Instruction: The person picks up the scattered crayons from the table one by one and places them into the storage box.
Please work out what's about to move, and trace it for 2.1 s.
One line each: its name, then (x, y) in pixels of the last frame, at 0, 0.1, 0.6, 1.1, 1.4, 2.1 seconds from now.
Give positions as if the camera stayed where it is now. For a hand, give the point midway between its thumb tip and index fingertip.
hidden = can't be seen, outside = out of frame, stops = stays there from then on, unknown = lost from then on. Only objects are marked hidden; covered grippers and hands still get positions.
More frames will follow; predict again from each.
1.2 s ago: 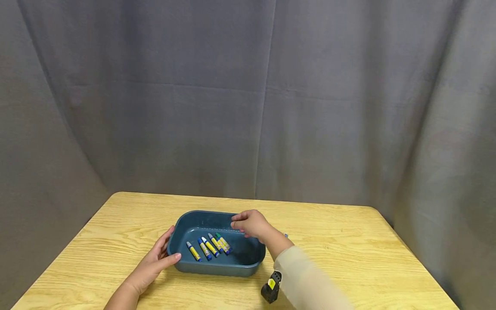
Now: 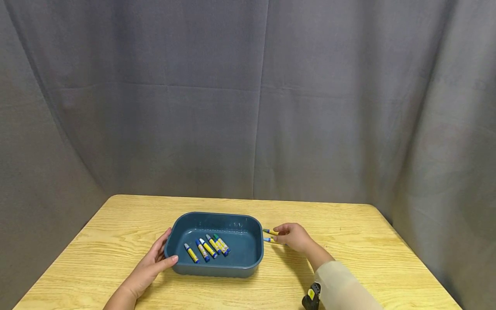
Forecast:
light blue crayon with yellow wrapper: (272, 241) (272, 241) (273, 242) (272, 228) (263, 216) (231, 221)
right hand: (273, 231) (274, 233) (274, 238) (272, 226) (264, 215) (232, 219)

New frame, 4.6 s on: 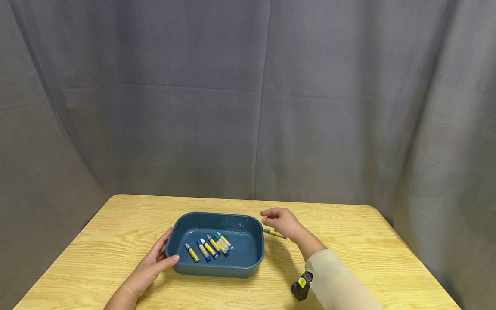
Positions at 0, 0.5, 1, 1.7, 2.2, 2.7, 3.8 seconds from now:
gray crayon with yellow wrapper: (275, 233) (275, 233) (274, 233) (275, 227) (260, 212) (236, 216) (229, 239)
right hand: (262, 214) (275, 223) (276, 229) (277, 225) (261, 212) (239, 216) (231, 236)

